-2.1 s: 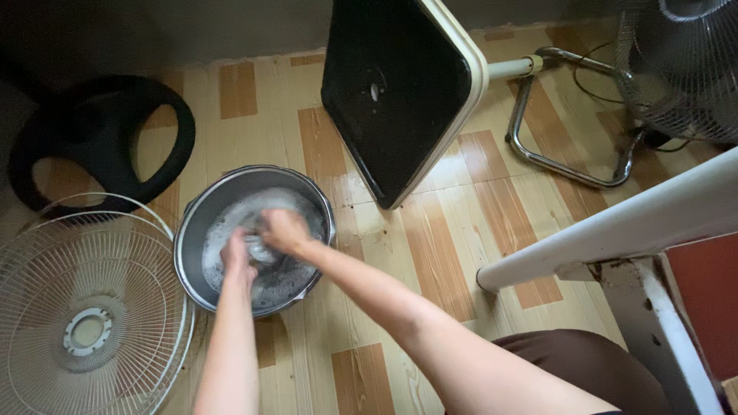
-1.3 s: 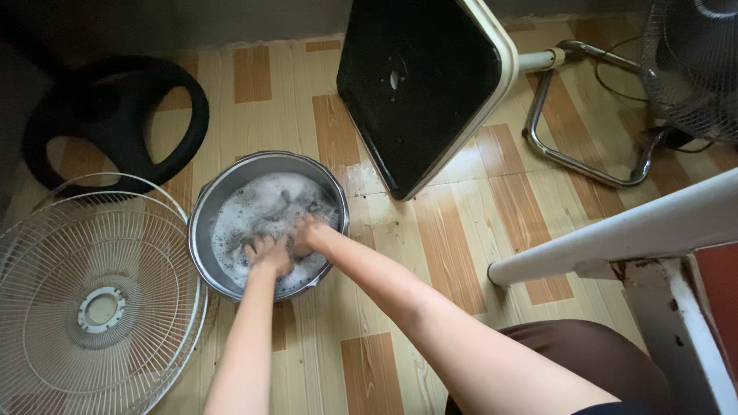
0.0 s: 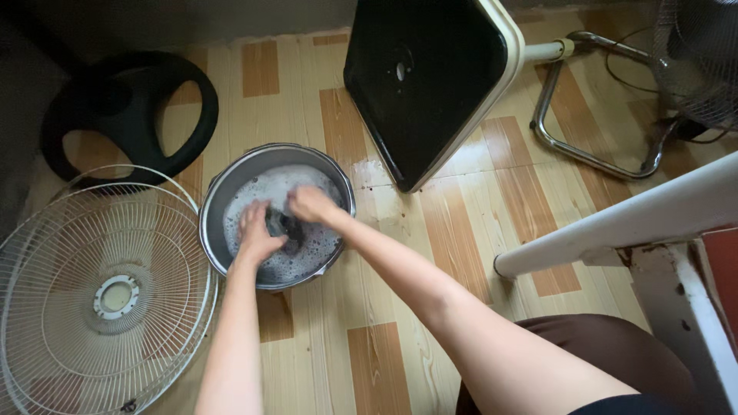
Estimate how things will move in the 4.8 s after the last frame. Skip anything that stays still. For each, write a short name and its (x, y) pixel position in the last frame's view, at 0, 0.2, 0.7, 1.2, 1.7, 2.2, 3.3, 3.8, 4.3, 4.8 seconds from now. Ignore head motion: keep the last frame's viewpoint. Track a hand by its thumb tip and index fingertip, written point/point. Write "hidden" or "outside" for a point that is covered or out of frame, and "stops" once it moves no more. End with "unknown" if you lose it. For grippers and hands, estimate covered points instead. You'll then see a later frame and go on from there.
grey wet cleaning cloth: (284, 227) (274, 209) (267, 184) (268, 203) (279, 203) (277, 205) (290, 203) (295, 177) (350, 121) (376, 79)
left hand: (284, 240)/(267, 202) (289, 227)/(274, 212) (261, 189)/(252, 167) (246, 189)/(267, 185) (261, 188)/(284, 181) (281, 190)/(274, 200) (297, 202)/(294, 208) (289, 151)/(281, 155) (354, 128)/(339, 91) (382, 70)/(363, 61)
right hand: (292, 209)/(286, 198) (265, 183)/(262, 182) (293, 170)/(278, 177) (257, 192)/(265, 183) (270, 184)/(279, 184) (289, 180)/(284, 191) (284, 195)/(278, 197) (312, 152)/(310, 162) (379, 117)/(378, 112) (459, 55)/(454, 13)

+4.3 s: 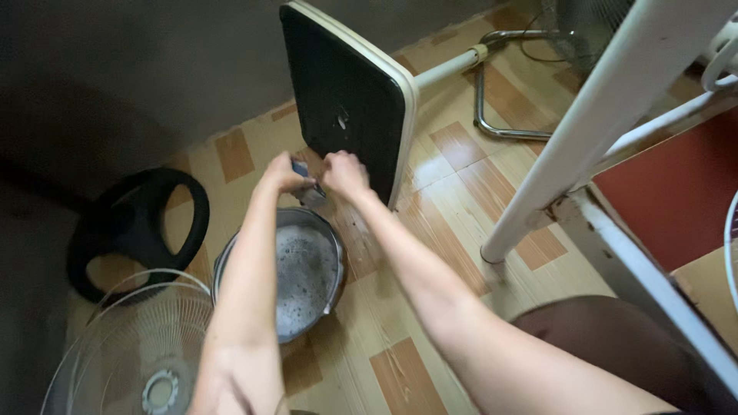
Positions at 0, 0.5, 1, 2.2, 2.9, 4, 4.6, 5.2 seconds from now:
grey wet cleaning cloth: (308, 181) (323, 138) (336, 144) (335, 144) (331, 140) (324, 135) (334, 134) (328, 138)
left hand: (314, 184)/(293, 160) (323, 130)/(308, 128) (339, 153)/(334, 140) (336, 152)/(336, 143) (332, 145)/(331, 139) (327, 137)/(326, 132) (340, 141)/(339, 136) (307, 121)/(313, 114)
right hand: (328, 170)/(327, 166) (356, 109)/(338, 83) (362, 99)/(349, 56) (361, 103)/(348, 60) (362, 97)/(347, 58) (360, 84)/(349, 49) (366, 96)/(350, 57) (367, 97)/(352, 57)

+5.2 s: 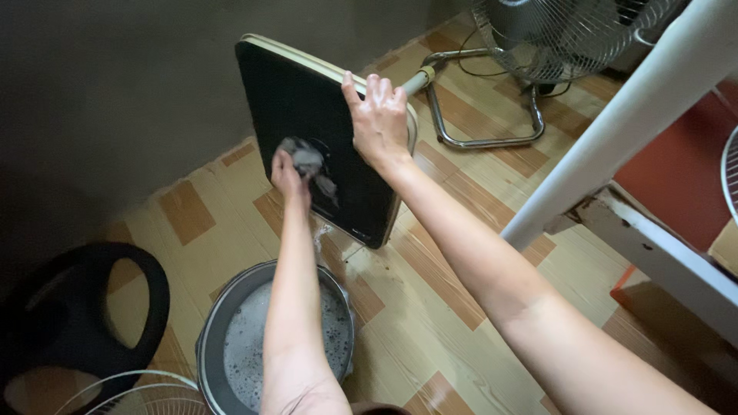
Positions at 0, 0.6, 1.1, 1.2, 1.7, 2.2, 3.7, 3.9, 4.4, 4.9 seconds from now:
grey wet cleaning cloth: (306, 163) (296, 133) (264, 150) (266, 164) (291, 189) (349, 222) (291, 183) (319, 198) (329, 201) (355, 236)
left hand: (281, 148)/(284, 139) (313, 140)/(289, 123) (272, 159)/(253, 151) (264, 171)/(259, 173) (290, 196)/(290, 190) (358, 235)/(346, 226) (298, 191)/(288, 181) (327, 212)/(323, 207) (334, 212)/(329, 200) (360, 241)/(357, 242)
right hand: (367, 112)/(349, 71) (366, 111)/(345, 74) (368, 115)/(345, 79) (367, 114)/(344, 78) (366, 117)/(341, 74) (367, 105)/(346, 70) (366, 114)/(343, 70) (369, 116)/(347, 71) (366, 154)/(324, 132) (377, 247)/(369, 240)

